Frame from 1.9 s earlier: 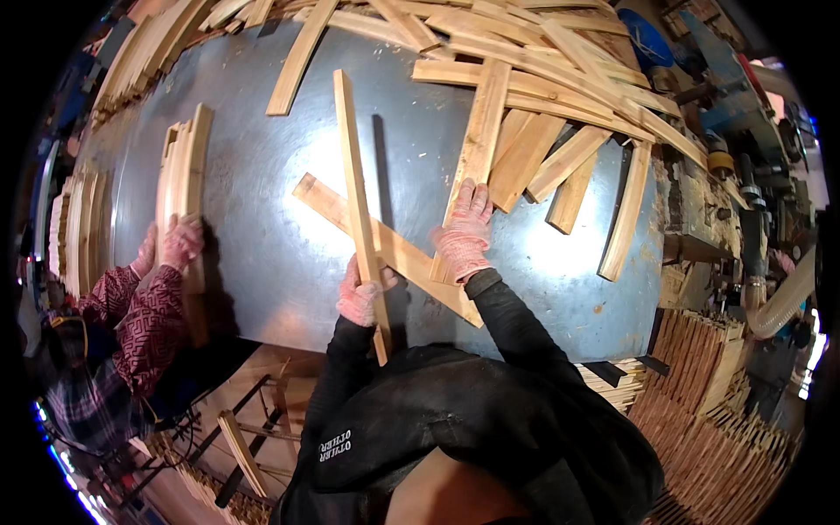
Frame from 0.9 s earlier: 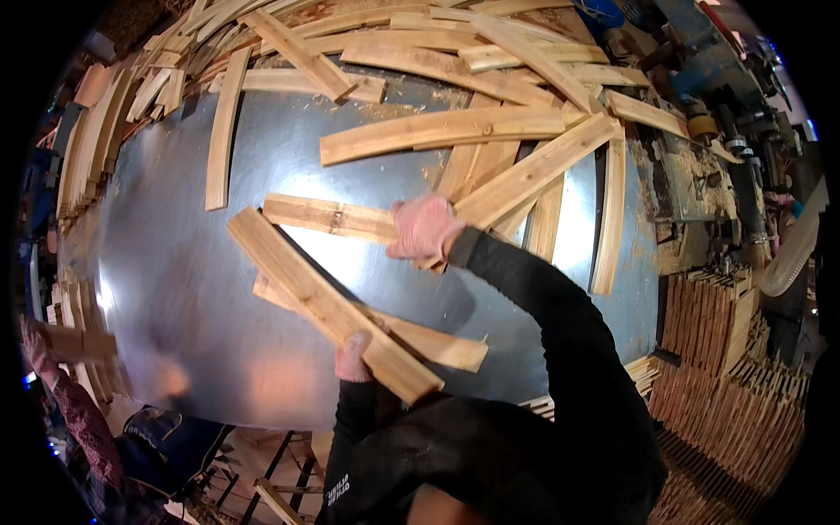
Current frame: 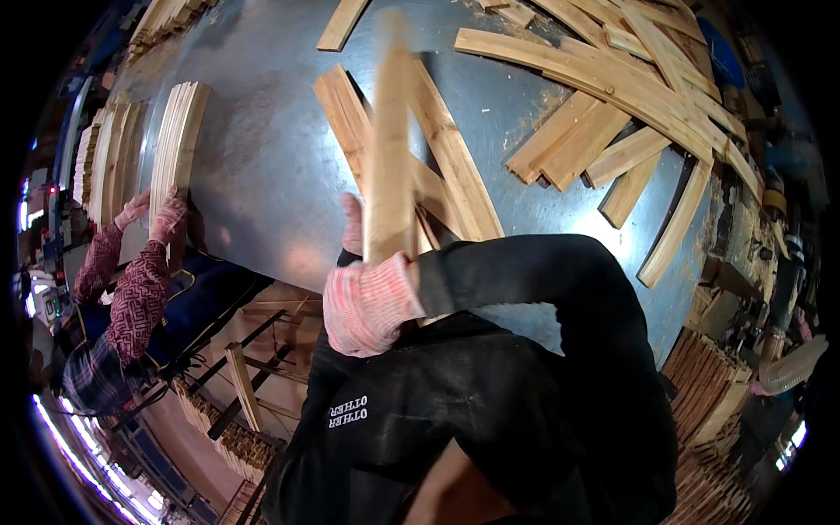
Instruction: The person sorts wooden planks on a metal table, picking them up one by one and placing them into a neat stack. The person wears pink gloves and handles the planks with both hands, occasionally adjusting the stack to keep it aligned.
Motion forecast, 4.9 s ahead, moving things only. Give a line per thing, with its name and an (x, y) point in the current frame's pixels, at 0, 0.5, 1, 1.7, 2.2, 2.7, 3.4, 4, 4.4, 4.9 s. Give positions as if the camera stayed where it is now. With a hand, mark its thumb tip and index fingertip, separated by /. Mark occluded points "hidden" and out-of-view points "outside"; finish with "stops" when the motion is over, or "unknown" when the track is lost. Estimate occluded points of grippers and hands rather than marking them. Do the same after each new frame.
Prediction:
pale wooden plank: (357, 151) (348, 188) (330, 200) (292, 210) stops
pale wooden plank: (365, 147) (338, 192) (326, 205) (280, 207) stops
pale wooden plank with rough end: (430, 188) (430, 188) (430, 188) (411, 142) (232, 69) (236, 78) (236, 78) hidden hidden hidden
knotty wooden plank: (454, 155) (457, 161) (342, 203) (300, 213) stops
pale wooden plank: (391, 164) (345, 231) (330, 230) (271, 204) stops
pale wooden plank: hidden hidden hidden hidden (556, 66) (527, 30) (374, 160) (416, 171) (404, 178) (342, 159)
wooden plank with dark knot: hidden hidden hidden hidden hidden (514, 42) (398, 119) (453, 146) (449, 156) (446, 154)
pale wooden plank: hidden hidden hidden hidden hidden hidden hidden (419, 116) (416, 115) (442, 136)
left hand: (376, 210)/(399, 195) (329, 214)/(359, 203) (342, 222)/(336, 212) (403, 236)/(396, 215) (239, 148)/(230, 150) (276, 132)/(247, 121) (383, 163)/(383, 155) (422, 171)/(440, 169) (399, 170)/(411, 173) (392, 230)/(395, 218)
right hand: (374, 333)/(373, 323) (473, 237)/(502, 189) (384, 265)/(396, 217) (433, 203)/(427, 186) (572, 86)/(563, 27) (538, 45)/(524, 25) (454, 153)/(453, 115) (489, 223)/(466, 212) (482, 234)/(461, 223) (475, 241)/(468, 228)

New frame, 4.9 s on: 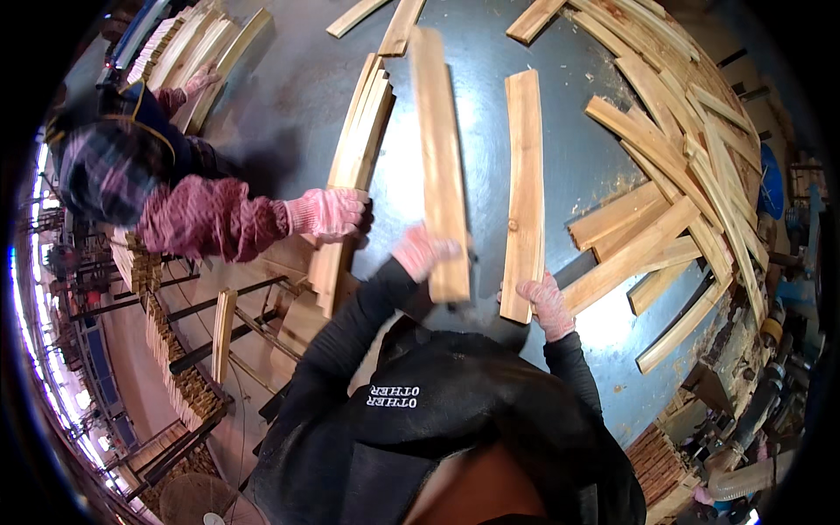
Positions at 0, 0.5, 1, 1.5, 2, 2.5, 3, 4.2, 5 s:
pale wooden plank: (441, 164) (357, 16) (357, 16) (357, 16) (357, 16) (357, 16) (357, 16) hidden hidden
wooden plank with dark knot: (524, 197) (516, 176) (545, 136) (553, 192) (540, 225) (538, 213) (504, 182) (375, 53) outside
pale wooden plank: (524, 171) (532, 174) (507, 170) (509, 188) (510, 216) (472, 195) (473, 173) outside outside
long knotty wooden plank: (630, 256) (630, 256) (630, 256) (628, 269) (554, 253) (536, 242) (514, 187) (478, 137) (478, 137)
pale wooden plank: hidden hidden hidden hidden (568, 95) (568, 95) (568, 95) (568, 95) (522, 74)
pale wooden plank: hidden hidden hidden hidden hidden hidden hidden (625, 116) (578, 92)
left hand: (460, 246)/(463, 237) (342, 22)/(321, 30) (492, 203)/(489, 204) (498, 213)/(490, 198) (512, 225)/(507, 222) (463, 193)/(465, 194) (474, 195)/(478, 193) (347, 123)/(343, 117) (522, 124)/(482, 100)
right hand: (523, 283)/(516, 269) (512, 288)/(515, 268) (515, 247)/(539, 225) (584, 290)/(630, 276) (517, 294)/(551, 253) (528, 272)/(515, 243) (486, 212)/(516, 187) (623, 117)/(630, 107) (575, 222)/(600, 183)

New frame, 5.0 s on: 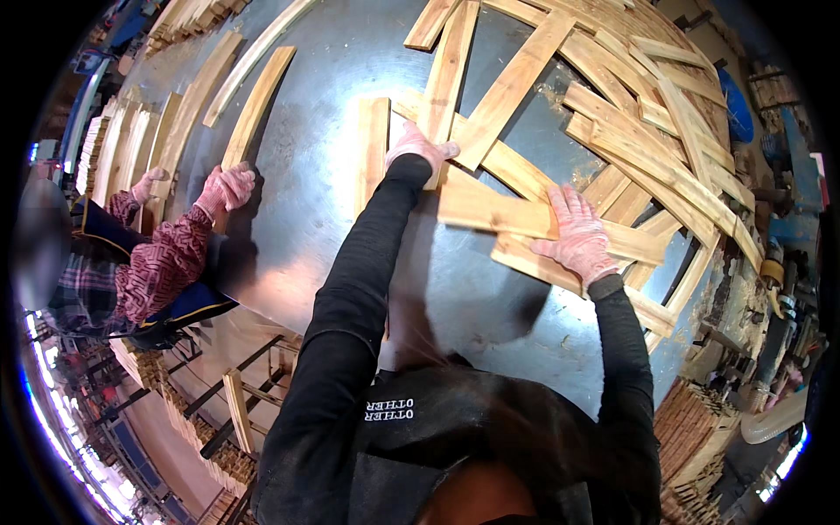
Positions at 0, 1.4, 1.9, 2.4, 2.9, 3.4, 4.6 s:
pale wooden plank: (446, 85) (437, 157) (400, 190) (422, 241) (417, 223) (433, 226) (388, 199)
pale wooden plank: (509, 92) (459, 198) (410, 215) (436, 255) (433, 212) (441, 229) (396, 209)
tan wooden plank: hidden (575, 173) (595, 191) (443, 207) (434, 234) (474, 240) (406, 218)
pale wooden plank: (499, 160) (499, 160) (499, 160) (499, 160) (499, 160) (501, 246) (394, 202)
reddish wooden plank: (545, 223) (580, 307) stops
pale wooden plank: hidden hidden hidden hidden (582, 155) (587, 203) (571, 211)
pale wooden plank: hidden hidden hidden (603, 193) (603, 193) hidden (592, 211)
left hand: (456, 147)/(409, 130) (468, 247)/(418, 205) (393, 268)/(388, 233) (412, 282)/(408, 253) (438, 283)/(433, 259) (453, 239)/(446, 232) (408, 234)/(367, 202)
right hand: (536, 239)/(556, 187) (581, 205)/(604, 169) (600, 204)/(601, 167) (408, 201)/(455, 157) (569, 165)/(569, 133) (483, 247)/(506, 196) (578, 227)/(560, 180)

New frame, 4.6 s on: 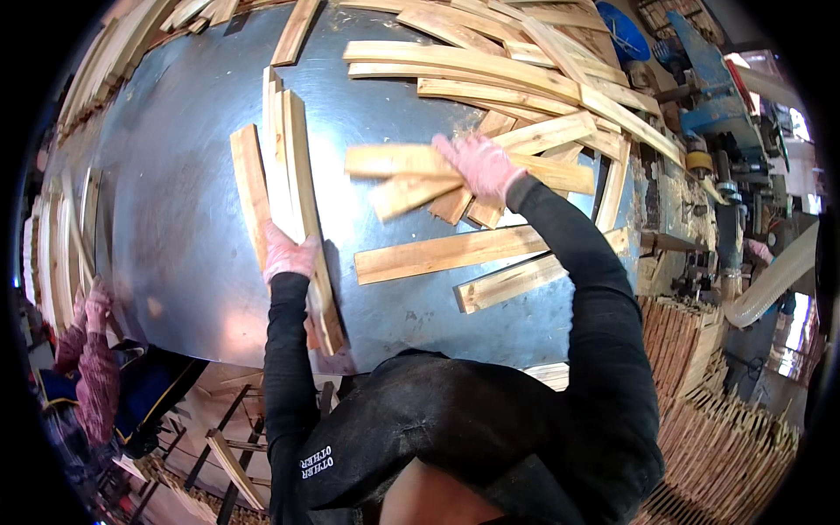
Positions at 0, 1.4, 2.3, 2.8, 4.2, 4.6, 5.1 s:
pale wooden plank: (459, 164) (330, 202) (380, 198) (392, 204) (184, 275) stops
pale wooden plank: (486, 160) (355, 194) (331, 219) (331, 219) (329, 203) (338, 221) (341, 227)
knotty wooden plank: hidden (519, 95) (405, 182) (401, 202) (173, 279) stops
pale wooden plank: hidden hidden (464, 66) (564, 182) (463, 221) (412, 227) (310, 235)
left hand: (312, 237)/(269, 221) (346, 298)/(352, 262) (410, 233)/(410, 236) (424, 234)/(414, 223) (372, 270)/(332, 235) (351, 268)/(313, 245) (296, 240)/(283, 222)
right hand: (473, 177)/(439, 139) (532, 113)/(551, 78) (470, 63)/(487, 30) (446, 232)/(447, 213) (474, 238)/(486, 203) (418, 235)/(400, 211) (403, 224)/(371, 186)

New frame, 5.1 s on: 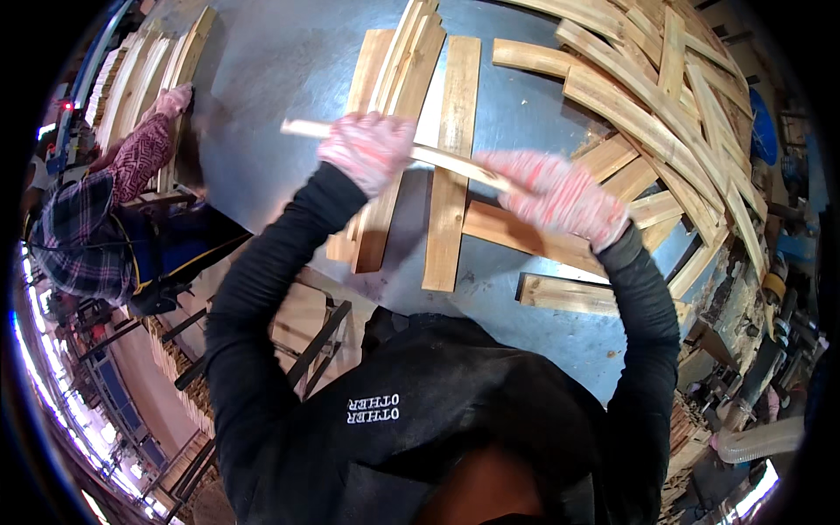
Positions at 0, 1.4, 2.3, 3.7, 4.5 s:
pale wooden plank: (453, 160) (432, 131) (371, 134) (386, 99) (386, 99)
pale wooden plank: (420, 152) (295, 136) stops
pale wooden plank: (643, 125) (571, 100) (389, 105) (417, 118) (405, 89)
knotty wooden plank: hidden hidden hidden (630, 89) (509, 87)
left hand: (400, 151)/(397, 128) (428, 167)/(403, 132) (365, 189)/(325, 145) (402, 152)/(386, 116) (460, 164)/(457, 140)
right hand: (515, 188)/(501, 137) (595, 184)/(564, 178) (422, 224)/(426, 174) (639, 150)/(655, 111) (665, 139)/(685, 127)

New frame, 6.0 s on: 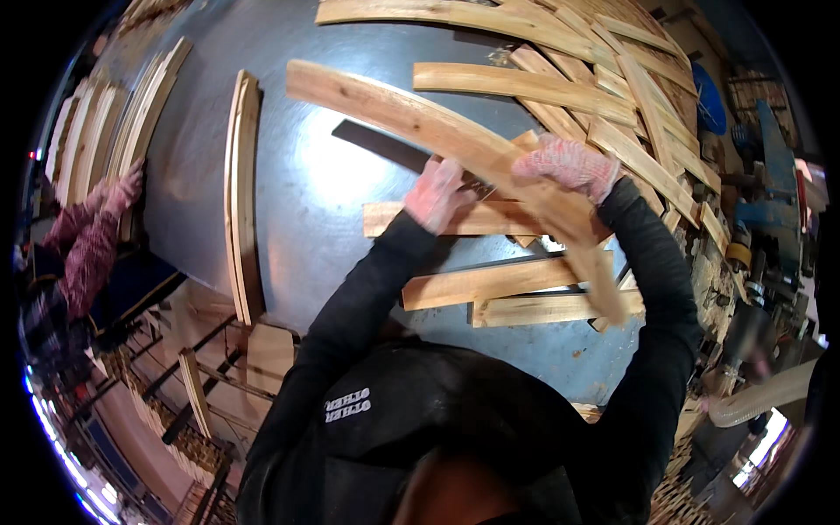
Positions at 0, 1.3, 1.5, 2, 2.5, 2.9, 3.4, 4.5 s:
reddish wooden plank: (505, 280) (505, 280) (505, 280) (475, 238) (410, 220) (383, 195) (288, 184) (273, 180)
pale wooden plank with dark end: (558, 308) (558, 308) (558, 308) (471, 228) (427, 166) (378, 168) (281, 170) hidden
pale wooden plank: (486, 218) (495, 323) (476, 333) (458, 230) (360, 179) (382, 228) (289, 196) hidden
knotty wooden plank: (440, 129) (270, 205) (259, 192) (259, 202) (276, 212) stops
pale wooden plank: hidden hidden hidden hidden hidden (518, 72) (442, 79) (474, 119)
pale wooden plank: hidden hidden hidden hidden hidden (484, 82) (449, 105) (507, 138)
left hand: (420, 169)/(432, 152) (272, 216)/(240, 193) (262, 219)/(238, 196) (292, 229)/(269, 209) (362, 240)/(338, 228) (386, 255)/(351, 227) (297, 261)/(258, 231) (438, 192)/(421, 142)
right hand: (521, 167)/(516, 161) (550, 325)/(548, 287) (547, 325)/(544, 292) (501, 283)/(501, 234) (412, 152)/(409, 158) (370, 204)/(394, 187) (464, 101)/(482, 79) (587, 128)/(617, 105)

